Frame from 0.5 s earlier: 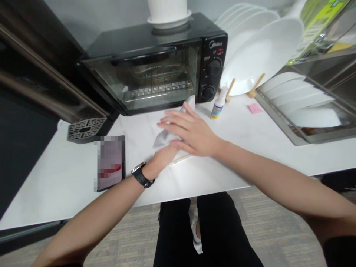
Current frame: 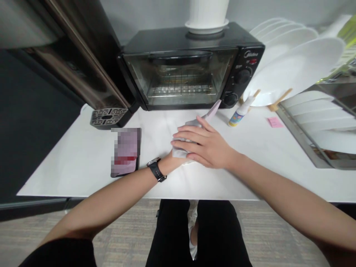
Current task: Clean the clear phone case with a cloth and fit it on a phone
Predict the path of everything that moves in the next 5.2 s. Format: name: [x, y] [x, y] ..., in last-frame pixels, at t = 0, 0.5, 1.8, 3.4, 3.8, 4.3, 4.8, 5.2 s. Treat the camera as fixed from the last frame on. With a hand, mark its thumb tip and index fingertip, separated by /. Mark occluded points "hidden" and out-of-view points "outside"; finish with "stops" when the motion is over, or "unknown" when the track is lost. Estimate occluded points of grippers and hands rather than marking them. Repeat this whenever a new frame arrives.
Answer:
lilac smartphone: hidden hidden [215, 134] hidden hidden [222, 132] [223, 134] [223, 135]
grey cleaning cloth: [185, 139] [195, 129] [233, 115] hidden [212, 141] [237, 116] [215, 138] [239, 111]
right hand: [192, 150]/[183, 136] [200, 136]/[192, 123] [232, 117]/[227, 107] [213, 128]/[216, 129] [215, 149]/[214, 138] [255, 122]/[225, 129] [229, 130]/[219, 133] [255, 109]/[229, 120]

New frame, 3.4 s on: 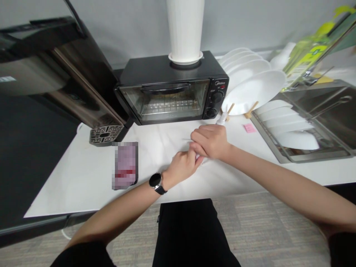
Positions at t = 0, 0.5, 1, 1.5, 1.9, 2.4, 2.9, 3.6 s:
lilac smartphone: hidden hidden [204, 145] [204, 146] [205, 147] [203, 145] [202, 146] [199, 152]
grey cleaning cloth: hidden [194, 154] [210, 135] [196, 153] [210, 133] [208, 134] [206, 136] [194, 145]
left hand: [201, 159]/[196, 157] [201, 161]/[196, 162] [201, 160]/[198, 155] [201, 163]/[198, 165] [203, 161]/[201, 152] [201, 161]/[198, 157] [205, 163]/[202, 161] [204, 166]/[206, 160]
right hand: [193, 147]/[197, 145] [197, 161]/[196, 152] [222, 140]/[204, 144] [204, 148]/[200, 148] [220, 133]/[205, 138] [221, 136]/[213, 146] [218, 135]/[213, 148] [210, 133]/[206, 149]

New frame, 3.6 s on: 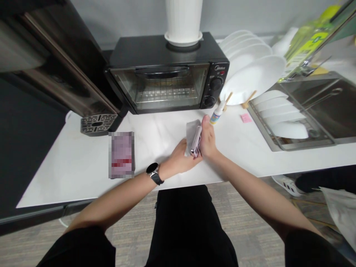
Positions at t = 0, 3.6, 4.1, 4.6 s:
lilac smartphone: [196, 141] hidden hidden [180, 149]
grey cleaning cloth: [192, 133] [197, 143] [212, 138] [191, 155]
right hand: [209, 120]/[204, 137] [221, 131]/[206, 139] [217, 167]/[215, 133] [200, 217]/[192, 158]

